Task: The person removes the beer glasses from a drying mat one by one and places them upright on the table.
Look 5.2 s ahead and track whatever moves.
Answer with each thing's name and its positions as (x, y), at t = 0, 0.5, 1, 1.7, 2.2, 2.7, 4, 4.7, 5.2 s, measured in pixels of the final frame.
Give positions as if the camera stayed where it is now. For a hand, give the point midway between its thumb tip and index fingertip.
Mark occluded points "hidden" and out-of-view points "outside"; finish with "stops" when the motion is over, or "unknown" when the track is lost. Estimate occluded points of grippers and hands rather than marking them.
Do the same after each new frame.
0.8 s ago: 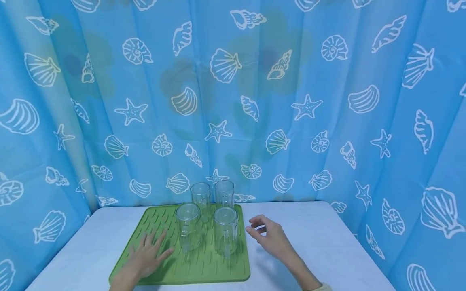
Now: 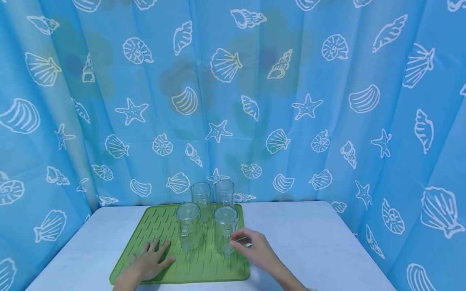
clear glass beer mug: (226, 230) (226, 230) (226, 230) (226, 229) (227, 227) (229, 219) (235, 205) stops
right hand: (233, 236) (230, 239) (229, 242) (229, 243) (231, 239) (232, 231) (242, 214) (245, 210) (248, 208)

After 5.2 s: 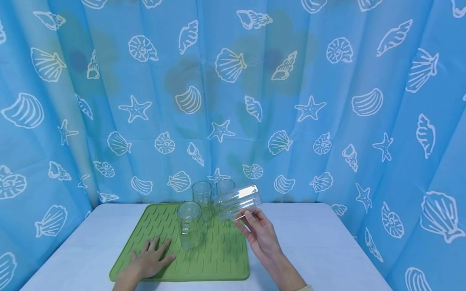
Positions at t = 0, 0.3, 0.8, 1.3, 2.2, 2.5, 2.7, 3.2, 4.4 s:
left hand: (179, 242) (179, 242) (172, 228) (177, 206) (214, 193) (217, 193) (219, 194) (221, 196) (217, 193)

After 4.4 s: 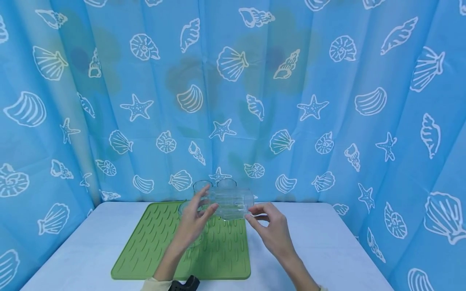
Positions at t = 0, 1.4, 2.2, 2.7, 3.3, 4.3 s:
clear glass beer mug: (231, 203) (232, 215) (234, 214) (237, 211) (241, 209) (252, 209)
left hand: (218, 192) (228, 200) (229, 201) (225, 205) (196, 210) (180, 239)
right hand: (250, 211) (236, 230) (239, 230) (242, 228) (247, 226) (255, 222)

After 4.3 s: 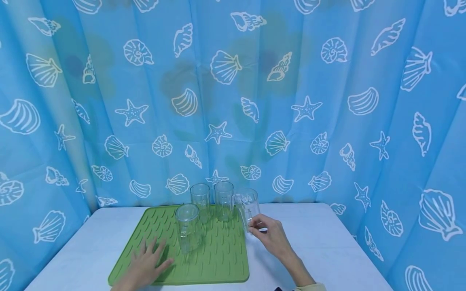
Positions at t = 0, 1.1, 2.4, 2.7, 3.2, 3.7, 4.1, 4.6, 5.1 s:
clear glass beer mug: (249, 211) (253, 216) (254, 203) stops
right hand: (252, 224) (256, 224) (257, 212) (257, 212) (258, 212) (262, 212) (256, 215) (244, 219) (229, 228)

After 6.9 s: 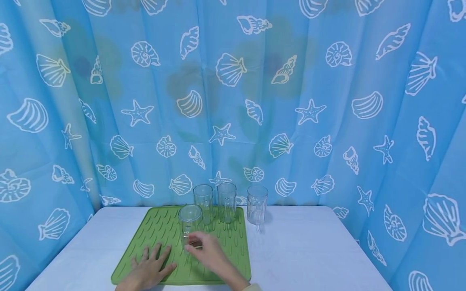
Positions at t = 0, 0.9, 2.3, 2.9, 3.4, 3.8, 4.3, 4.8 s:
clear glass beer mug: (191, 226) (192, 226) (220, 218) (235, 211) (238, 209) (239, 207) (244, 203) (245, 199)
right hand: (190, 238) (190, 241) (222, 234) (237, 227) (240, 225) (241, 223) (246, 215) (249, 211)

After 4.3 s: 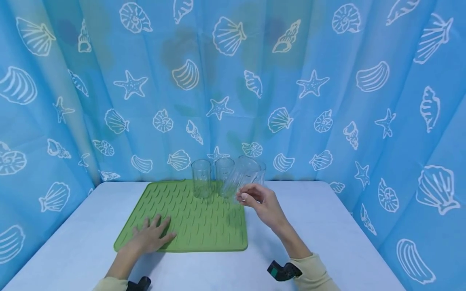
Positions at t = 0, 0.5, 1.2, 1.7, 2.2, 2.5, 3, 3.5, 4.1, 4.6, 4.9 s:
left hand: (179, 221) (194, 203) (216, 173) (222, 171) (224, 173) (223, 172) (221, 170) (219, 169) (223, 171) (228, 175) (229, 175)
right hand: (244, 191) (247, 187) (251, 184) (250, 184) (250, 184) (248, 185) (248, 186) (256, 182) (243, 192) (239, 198) (240, 201)

